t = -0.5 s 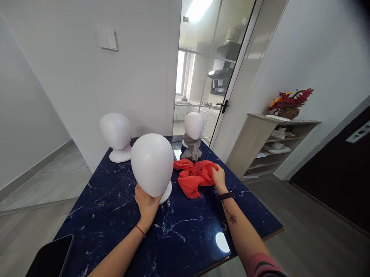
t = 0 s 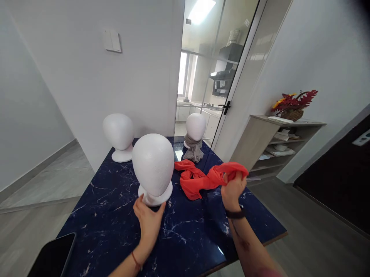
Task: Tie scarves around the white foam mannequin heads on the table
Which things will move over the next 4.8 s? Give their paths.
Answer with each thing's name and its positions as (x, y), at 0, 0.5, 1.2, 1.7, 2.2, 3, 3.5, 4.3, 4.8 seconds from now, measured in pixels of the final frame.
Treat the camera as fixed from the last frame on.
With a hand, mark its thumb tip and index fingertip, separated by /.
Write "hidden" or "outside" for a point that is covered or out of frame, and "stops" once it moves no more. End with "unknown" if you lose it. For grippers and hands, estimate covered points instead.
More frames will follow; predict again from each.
coral red scarf: (209, 179) (200, 217) (182, 200) (167, 219) (180, 213) (165, 220) (163, 214) (151, 124) (180, 174)
right hand: (236, 169)/(234, 173) outside/(165, 252) (225, 182)/(226, 174) (185, 221)/(178, 210) (231, 200)/(224, 195) (192, 217)/(185, 196) (206, 184)/(202, 186) (198, 120)/(195, 112) (182, 161)/(181, 156)

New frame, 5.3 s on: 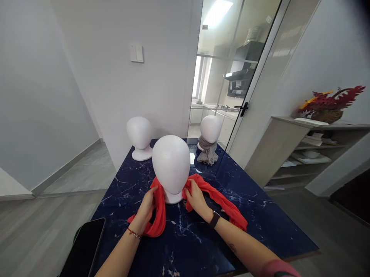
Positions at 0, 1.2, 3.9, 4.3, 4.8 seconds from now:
coral red scarf: (197, 192) (176, 221) (190, 224) (166, 189) (162, 193)
left hand: (160, 188)/(162, 188) (172, 197)/(175, 195) unknown
right hand: (186, 188)/(185, 183) (168, 252)/(168, 228) (219, 269)/(219, 257) (179, 176)/(170, 167) (163, 132)/(163, 134)

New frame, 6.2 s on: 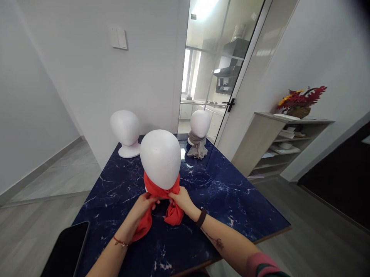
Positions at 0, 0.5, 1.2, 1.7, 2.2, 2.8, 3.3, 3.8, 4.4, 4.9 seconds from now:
coral red scarf: (162, 196) (157, 200) (161, 207) (162, 207) (161, 205) (163, 209) (168, 206) (164, 203) stops
left hand: (161, 198)/(159, 196) (148, 190)/(155, 192) (159, 205)/(156, 203) (165, 201)/(167, 197) (170, 201)/(172, 205) (165, 202)/(162, 205) (166, 208)/(172, 199) (158, 201)/(158, 198) (163, 199)/(157, 197) (163, 201)/(160, 197)
right hand: (170, 195)/(170, 197) (170, 195)/(170, 196) (171, 194)/(172, 194) (168, 195)/(166, 200) (170, 194)/(165, 195) (169, 202)/(166, 193) (168, 204)/(164, 194) (167, 205)/(165, 196) (166, 207)/(162, 199) (166, 209)/(169, 206)

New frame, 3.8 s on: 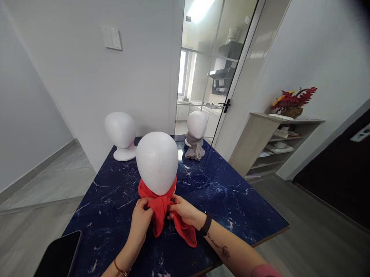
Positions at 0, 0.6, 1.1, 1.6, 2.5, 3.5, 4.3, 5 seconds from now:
right hand: (165, 210)/(162, 201) (163, 212)/(159, 204) (163, 214)/(167, 211) (166, 206)/(164, 207) (163, 211)/(158, 201) (161, 208)/(161, 201) (167, 204)/(162, 197) (171, 198)/(166, 194)

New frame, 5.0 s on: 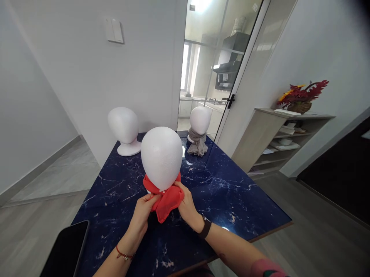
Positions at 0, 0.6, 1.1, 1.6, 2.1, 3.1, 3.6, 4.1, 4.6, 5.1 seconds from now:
coral red scarf: (166, 199) (165, 201) (165, 200) (165, 194) (164, 197) (162, 207) (163, 207) (163, 208) (161, 206) (161, 204)
left hand: (163, 195)/(161, 199) (164, 202)/(158, 210) (160, 200)/(160, 196) (150, 199)/(144, 207) (158, 206)/(156, 211) (160, 198)/(158, 208) (157, 197)/(160, 196) (152, 197)/(159, 190) stops
right hand: (174, 192)/(169, 187) (171, 201)/(169, 199) (172, 204)/(166, 205) (180, 188)/(175, 190) (178, 195)/(176, 199) (178, 207)/(174, 212) (185, 185)/(182, 185) (174, 194)/(170, 193) (171, 196)/(167, 195) (171, 196)/(167, 195)

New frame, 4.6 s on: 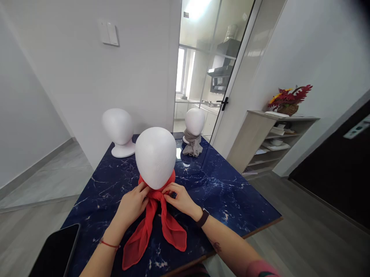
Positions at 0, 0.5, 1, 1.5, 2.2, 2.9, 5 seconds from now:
coral red scarf: (156, 205) (155, 204) (155, 204) (156, 202) (155, 203) (165, 201) hidden
left hand: (146, 196)/(153, 187) (145, 196)/(153, 188) (144, 196)/(153, 188) (137, 187)/(141, 189) (144, 184)/(144, 178) (153, 186)/(152, 179) (153, 189)/(152, 182)
right hand: (166, 195)/(162, 195) (166, 196)/(162, 195) (166, 196)/(162, 195) (180, 177)/(180, 175) (176, 176)/(171, 176) (178, 174)/(175, 174) unknown

